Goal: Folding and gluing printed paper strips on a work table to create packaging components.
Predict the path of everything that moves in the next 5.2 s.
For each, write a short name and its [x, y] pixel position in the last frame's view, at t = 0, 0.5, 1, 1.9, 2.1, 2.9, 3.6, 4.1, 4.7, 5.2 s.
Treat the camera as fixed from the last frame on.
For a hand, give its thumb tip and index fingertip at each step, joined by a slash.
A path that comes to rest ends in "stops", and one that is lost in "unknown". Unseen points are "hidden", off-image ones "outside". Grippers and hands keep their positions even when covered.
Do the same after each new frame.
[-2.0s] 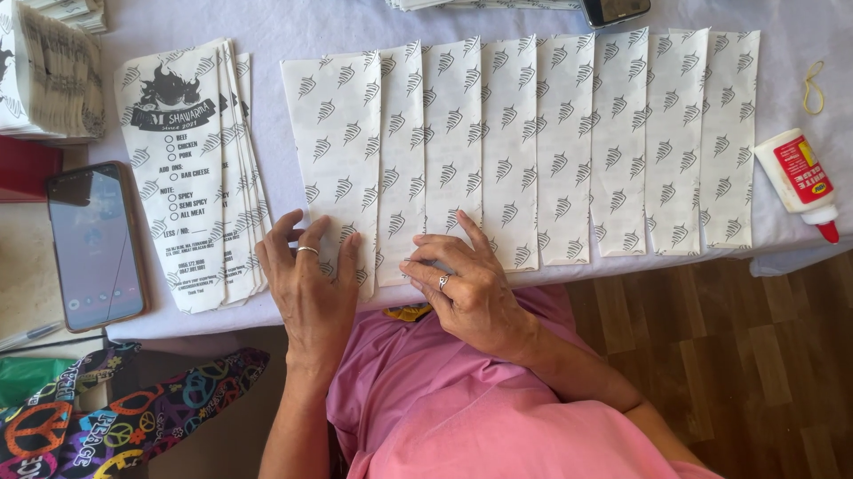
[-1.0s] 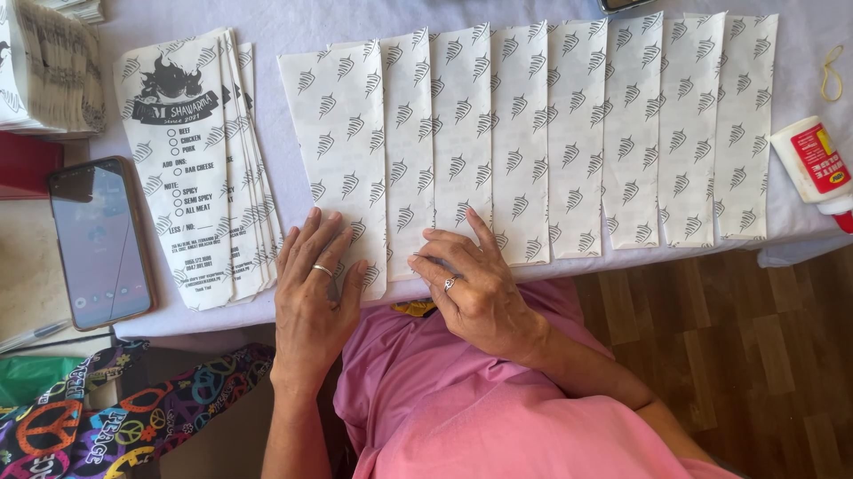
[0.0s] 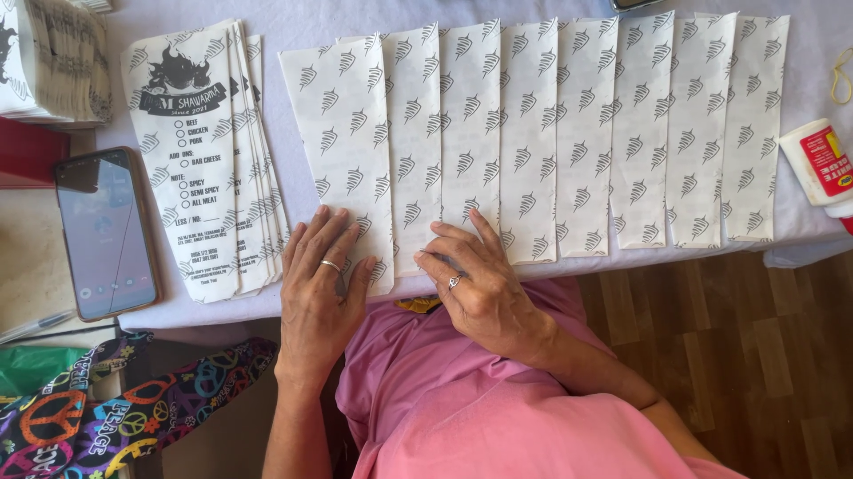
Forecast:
white glue bottle with red cap: [822, 165] [822, 165] [822, 165] [822, 165] [822, 165] [822, 165] [822, 165] [822, 165] outside outside
left hand: [375, 255]/[359, 226] [360, 295]/[359, 273] [364, 299]/[362, 282] [349, 292]/[350, 278] [345, 290]/[347, 283] [327, 292]/[359, 262] [327, 285]/[357, 266] [565, 237]/[599, 229] [714, 214]/[732, 215] [729, 240]/[724, 217]
right hand: [431, 270]/[416, 257] [433, 261]/[421, 256] [419, 262]/[411, 258] [368, 292]/[372, 285] [364, 289]/[368, 285] [380, 270]/[372, 274] [458, 256]/[462, 242] [831, 180]/outside outside outside

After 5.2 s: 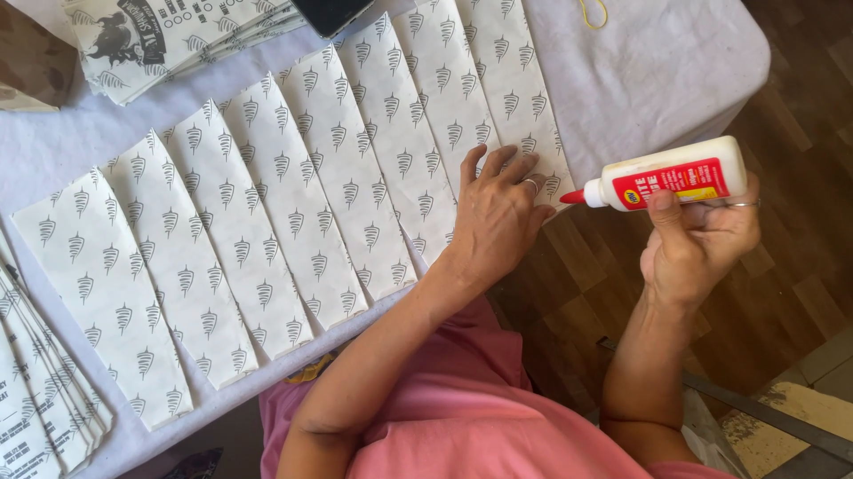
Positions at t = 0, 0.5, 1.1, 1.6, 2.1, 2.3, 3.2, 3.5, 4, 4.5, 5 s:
white glue bottle with red cap: [666, 178] [651, 184] [668, 187] [667, 184] [706, 186] [681, 192] [612, 214] [574, 221] [633, 208] [523, 233] [545, 230]
left hand: [549, 207]/[535, 186] [545, 221]/[535, 186] [541, 198]/[532, 190] [513, 197]/[534, 181] [513, 194]/[534, 171] [477, 204]/[488, 208] [501, 237]/[487, 218] [472, 224]/[486, 220] [472, 222]/[477, 218] [444, 276]/[432, 249] [443, 261]/[432, 247]
right hand: [659, 192]/[705, 167] [640, 191]/[684, 182] [660, 196]/[707, 183] [659, 190]/[703, 172] [700, 188]/[730, 176] [679, 197]/[704, 181] [614, 223]/[653, 204] [578, 228]/[613, 207] [636, 217]/[670, 182] [530, 239]/[565, 209] [553, 237]/[590, 211]

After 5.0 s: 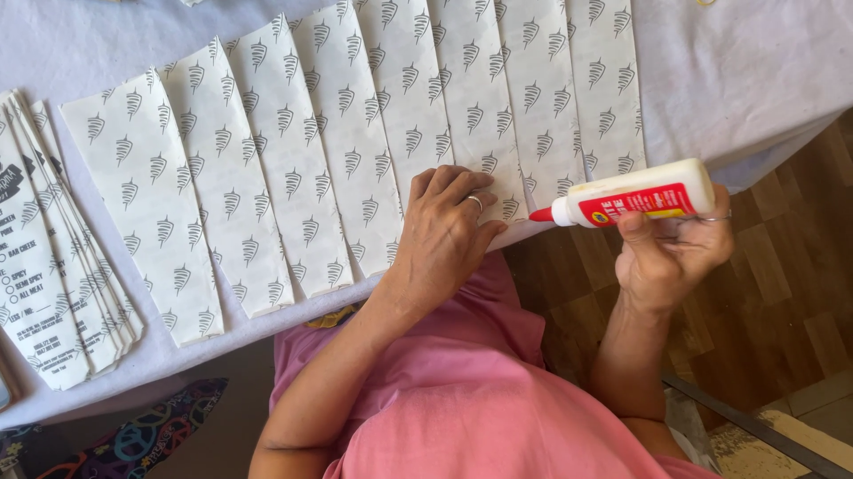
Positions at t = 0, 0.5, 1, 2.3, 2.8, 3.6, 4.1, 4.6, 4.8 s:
white glue bottle with red cap: [634, 198] [595, 202] [568, 201] [565, 205] [483, 219] [462, 228] [514, 211] [395, 245] [359, 256]
left hand: [501, 221]/[492, 204] [477, 203]/[491, 202] [438, 239]/[431, 229] [414, 234]/[427, 229] [390, 282]/[378, 250] [376, 252]/[378, 250] [333, 261]/[349, 249] [338, 306]/[318, 271] [335, 307]/[316, 272]
right hand: [626, 212]/[670, 191] [595, 213]/[636, 185] [570, 215]/[609, 179] [562, 218]/[599, 183] [480, 238]/[519, 199] [458, 242]/[492, 206] [509, 225]/[539, 187] [384, 267]/[421, 223] [352, 278]/[381, 233]

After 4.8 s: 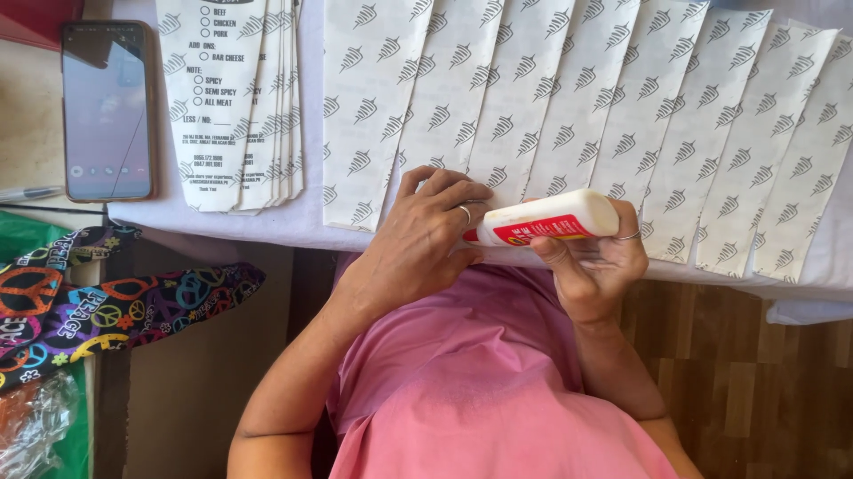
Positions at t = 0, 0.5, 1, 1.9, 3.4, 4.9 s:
white glue bottle with red cap: [546, 222] [592, 232] [612, 232] [499, 211] [448, 200] [503, 189]
left hand: [481, 257]/[486, 217] [483, 233]/[487, 214] [460, 216]/[489, 208] [413, 247]/[418, 212] [337, 234]/[343, 204] [308, 223]/[342, 196]
right hand: [531, 238]/[578, 211] [584, 250]/[635, 228] [608, 244]/[651, 227] [496, 227]/[538, 195] [442, 224]/[490, 191] [503, 205]/[541, 177]

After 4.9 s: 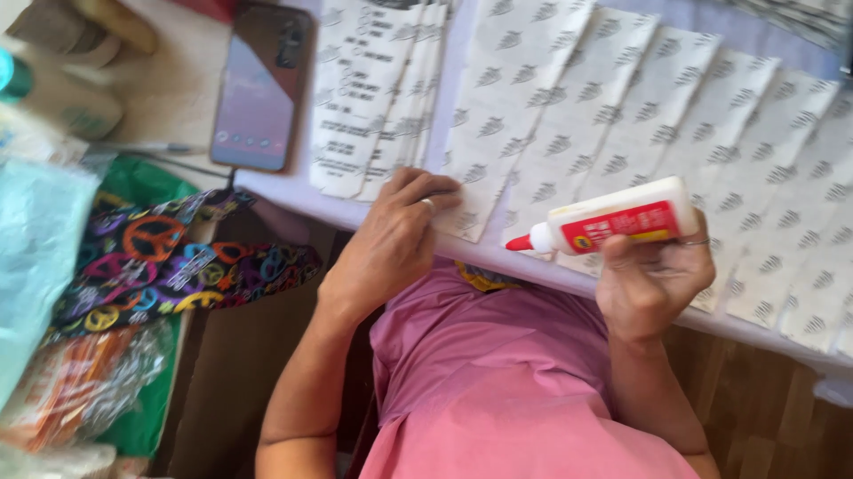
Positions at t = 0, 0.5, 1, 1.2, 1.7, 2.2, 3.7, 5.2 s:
white glue bottle with red cap: [616, 221] outside outside stops
left hand: [422, 221]/[458, 201] [577, 200]/[605, 187] outside outside [847, 346]/[842, 344] [848, 340]/[829, 336] [822, 331]/[851, 321] [810, 327]/[784, 327]
right hand: [613, 236]/[651, 216] outside outside outside outside outside outside outside/[850, 333]

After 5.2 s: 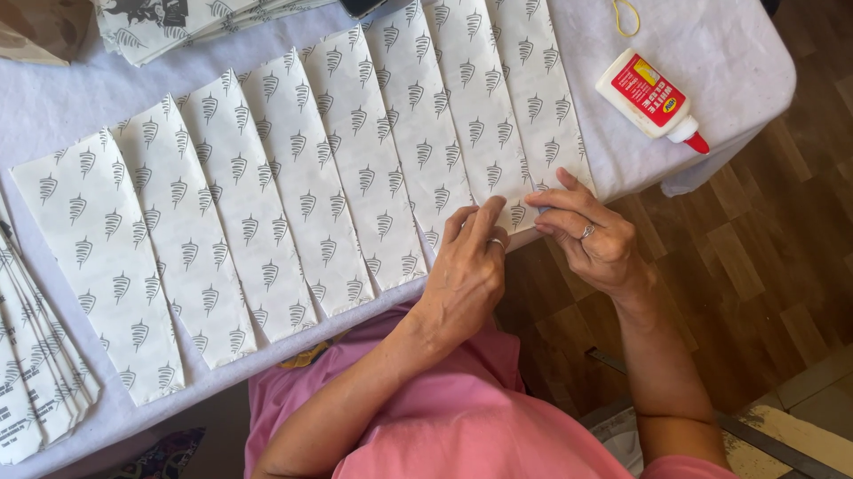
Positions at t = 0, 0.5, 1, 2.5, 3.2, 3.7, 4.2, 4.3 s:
left hand: [508, 236]/[498, 246] [502, 234]/[498, 233] [510, 228]/[498, 211] [447, 265]/[442, 271] [451, 257]/[452, 237] [486, 214]/[475, 205] [494, 226]/[495, 219] [485, 248]/[485, 229]
right hand: [532, 218]/[532, 220] [516, 213]/[536, 205] [523, 205]/[535, 200] [474, 248]/[473, 249] [462, 240]/[474, 225] unknown

